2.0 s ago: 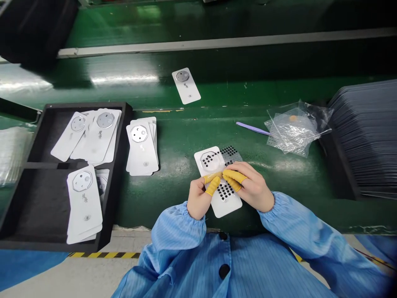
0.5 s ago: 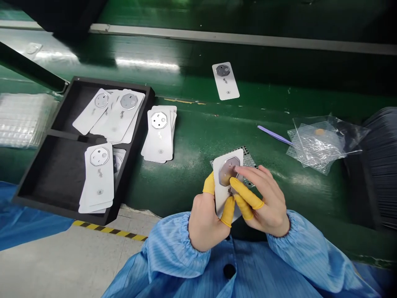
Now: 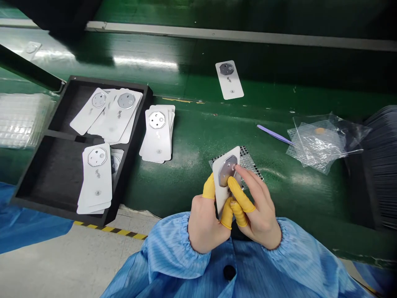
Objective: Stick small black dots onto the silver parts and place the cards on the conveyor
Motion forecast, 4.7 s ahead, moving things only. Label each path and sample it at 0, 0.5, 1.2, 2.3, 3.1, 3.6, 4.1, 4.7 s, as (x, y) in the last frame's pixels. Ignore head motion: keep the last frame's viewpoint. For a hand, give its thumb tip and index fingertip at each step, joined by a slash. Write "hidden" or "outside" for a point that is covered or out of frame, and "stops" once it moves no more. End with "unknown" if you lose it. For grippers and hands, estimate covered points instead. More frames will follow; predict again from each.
clear sheet of black dot stickers: (244, 166) (234, 171) (235, 162) (232, 164) stops
white card with silver disc: (226, 182) (183, 167) (228, 189) (199, 183) (227, 194) (157, 133) (151, 134) (151, 134)
white card with silver disc: (230, 79) (230, 79) (230, 79) (230, 79) (230, 79) (266, 81) (266, 77) (192, 176)
left hand: (231, 199)/(225, 168) (193, 176)/(184, 157) (234, 185)/(233, 180) (201, 186)/(188, 160) (232, 198)/(229, 180) (153, 135)/(146, 126) (179, 137)/(153, 117) (192, 162)/(195, 162)
right hand: (236, 201)/(232, 180) (245, 174)/(254, 155) (248, 178)/(246, 171) (240, 175)/(237, 169) (234, 197)/(224, 177) (263, 100)/(282, 83) (258, 91)/(261, 84) (243, 172)/(236, 165)

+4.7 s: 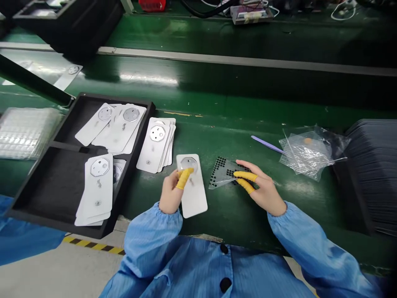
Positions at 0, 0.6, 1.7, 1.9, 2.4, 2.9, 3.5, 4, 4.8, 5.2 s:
clear sheet of black dot stickers: (227, 173) (227, 168) (232, 167) (232, 167) (232, 167) (232, 167) (226, 172) (223, 174) (215, 165) (215, 165)
white card with silver disc: (192, 185) (220, 205) (199, 191) (221, 192) (222, 190) (221, 187) (206, 194) (221, 201) (219, 189) (221, 191)
left hand: (192, 170)/(194, 171) (226, 187)/(225, 187) (199, 194)/(184, 170) (222, 203)/(218, 177) (224, 203)/(218, 174) (225, 201)/(222, 176) (210, 184)/(210, 178) (226, 188)/(228, 183) (221, 198)/(217, 183) (224, 200)/(223, 186)
right hand: (240, 180)/(233, 174) (230, 193)/(222, 190) (230, 186)/(228, 184) (232, 199)/(227, 187) (229, 208)/(225, 193) (227, 209)/(222, 188) (239, 181)/(236, 173) (231, 190)/(225, 184) (226, 190)/(224, 180) (231, 194)/(220, 183)

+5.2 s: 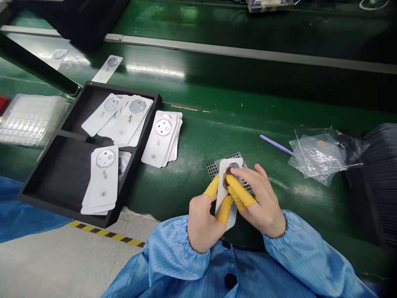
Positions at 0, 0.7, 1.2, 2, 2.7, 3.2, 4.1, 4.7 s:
clear sheet of black dot stickers: (225, 164) (225, 164) (229, 175) (226, 177) (230, 180) stops
white card with silver disc: (228, 191) (167, 142) (160, 150) stops
white card with silver disc: (104, 175) (104, 175) (104, 175) (104, 175) (109, 172) (152, 185) (234, 189) (234, 189)
left hand: (230, 200)/(230, 186) (169, 145)/(161, 128) (188, 166)/(183, 157) (229, 182)/(226, 173) (113, 173)/(100, 175) (155, 186)/(138, 172) (239, 208)/(233, 184) (240, 210)/(235, 187)
right hand: (239, 195)/(228, 183) (234, 186)/(233, 168) (236, 184)/(233, 173) (232, 185)/(231, 183) (236, 184)/(233, 180) (241, 187)/(239, 181) (244, 204)/(239, 191) (244, 209)/(240, 190)

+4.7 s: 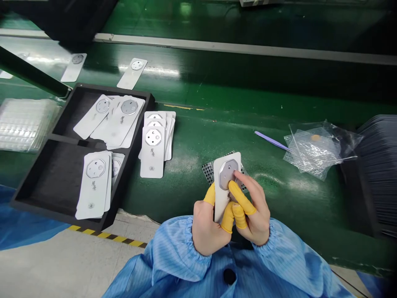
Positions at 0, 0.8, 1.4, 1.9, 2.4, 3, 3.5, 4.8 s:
clear sheet of black dot stickers: (214, 168) (214, 168) (214, 168) (214, 168) (214, 168) (226, 177) (223, 174) (233, 165)
white card with silver disc: (226, 186) (226, 186) (223, 188) (230, 198) (229, 202) (193, 188) (209, 194) (188, 187)
left hand: (233, 207)/(228, 185) (232, 209)/(228, 185) (233, 213)/(226, 185) (238, 207)/(232, 182) (233, 200)/(231, 215) (194, 177)/(190, 186) (207, 182)/(211, 180) (190, 181)/(162, 155)
right hand: (237, 206)/(232, 187) (235, 211)/(232, 185) (234, 219)/(234, 189) (245, 195)/(254, 177) (241, 205)/(251, 192) (230, 190)/(233, 172) (246, 187)/(241, 178) (232, 175)/(230, 171)

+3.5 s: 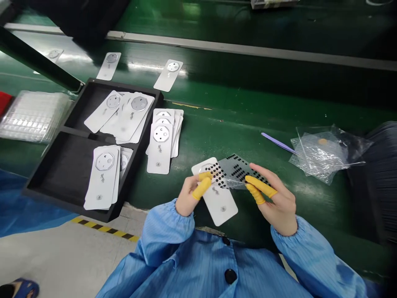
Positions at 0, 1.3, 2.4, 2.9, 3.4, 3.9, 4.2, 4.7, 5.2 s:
clear sheet of black dot stickers: (231, 172) (241, 163) (241, 163) (241, 163) (241, 163) (241, 163) (241, 163) (241, 163) (241, 173)
white card with silver disc: (215, 192) (194, 184) (232, 192) (240, 195) (239, 186) (235, 189) (234, 193) (200, 171) (165, 134)
left hand: (214, 180)/(216, 178) (196, 178)/(170, 151) (232, 202)/(232, 189) (239, 212)/(247, 182) (234, 207)/(246, 186) (239, 204)/(244, 190) (232, 188)/(231, 171) (199, 155)/(199, 153) (155, 122)/(146, 113)
right hand: (251, 187)/(248, 177) (237, 175)/(236, 170) (245, 198)/(230, 183) (246, 207)/(239, 190) (246, 207)/(240, 188) (239, 200)/(236, 177) (244, 189)/(255, 165) (229, 186)/(231, 166) (245, 181)/(242, 173)

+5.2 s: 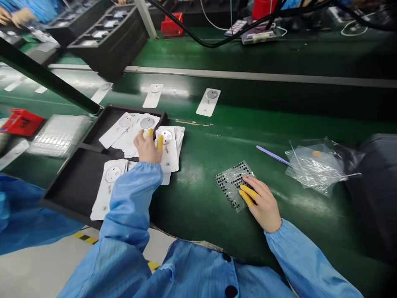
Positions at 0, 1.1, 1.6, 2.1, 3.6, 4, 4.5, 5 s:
clear sheet of black dot stickers: (236, 185) (238, 188) (250, 191) (250, 191) (250, 191) (250, 191) (236, 184) (240, 189)
white card with silver disc: (208, 102) (208, 102) (225, 94) (223, 95) (246, 185) (233, 191) (189, 187) (232, 220)
left hand: (159, 139)/(152, 131) (228, 201)/(233, 201) (217, 125)/(213, 123) (225, 105)/(221, 105) unknown
right hand: (243, 193)/(239, 185) (235, 200)/(227, 197) (235, 199)/(229, 194) (247, 191)/(243, 186) (249, 201)/(254, 178) (239, 196)/(243, 176) (241, 197)/(240, 185) (249, 198)/(244, 189)

